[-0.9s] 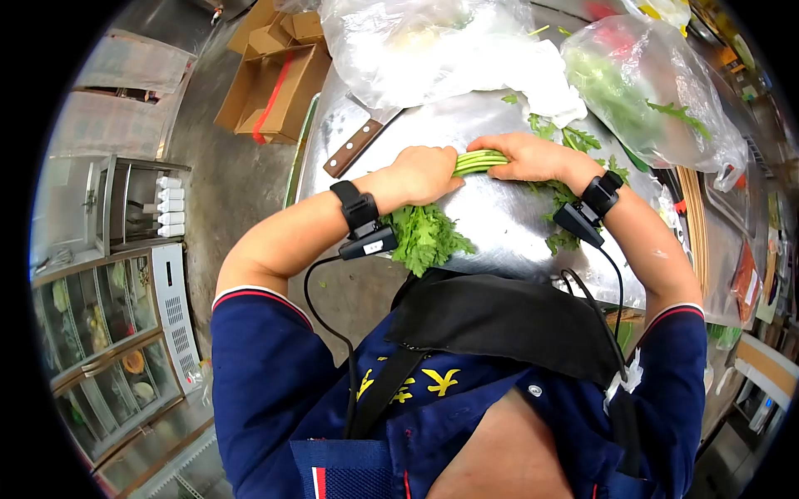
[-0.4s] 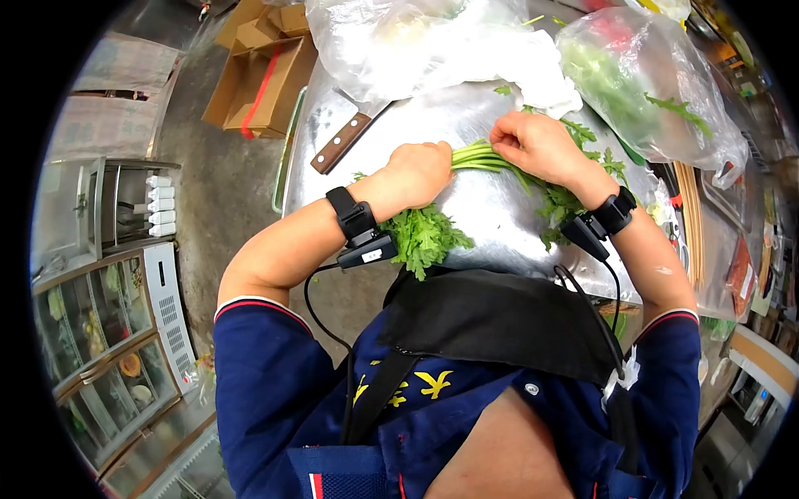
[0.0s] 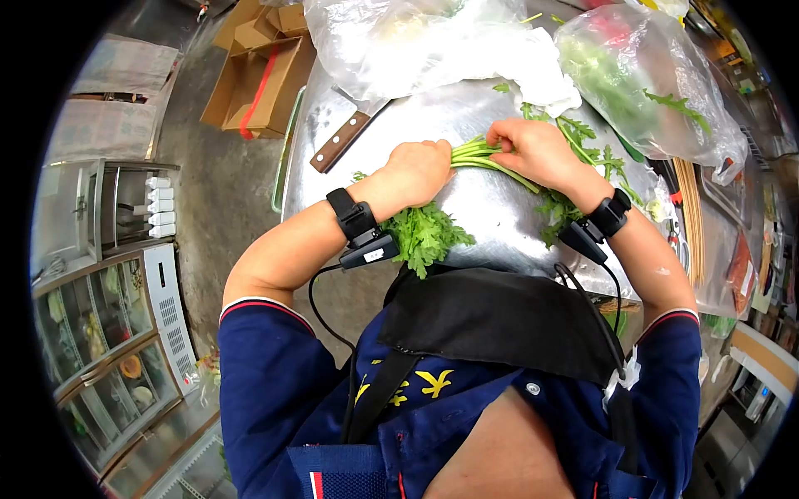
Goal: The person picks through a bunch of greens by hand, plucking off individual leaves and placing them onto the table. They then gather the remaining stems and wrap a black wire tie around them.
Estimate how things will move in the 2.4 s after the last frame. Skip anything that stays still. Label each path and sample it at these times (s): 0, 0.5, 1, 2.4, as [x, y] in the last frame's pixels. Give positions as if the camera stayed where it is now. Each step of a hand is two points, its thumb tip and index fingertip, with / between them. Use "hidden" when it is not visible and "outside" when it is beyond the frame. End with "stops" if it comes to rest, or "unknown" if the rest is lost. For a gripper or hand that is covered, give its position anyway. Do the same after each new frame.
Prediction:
left hand: [452, 169]/[435, 155] [452, 168]/[436, 156] [451, 169]/[435, 156] [448, 166]/[414, 152]
right hand: [498, 151]/[499, 142] [521, 130]/[521, 126] [507, 148]/[502, 137] [495, 159]/[481, 137]

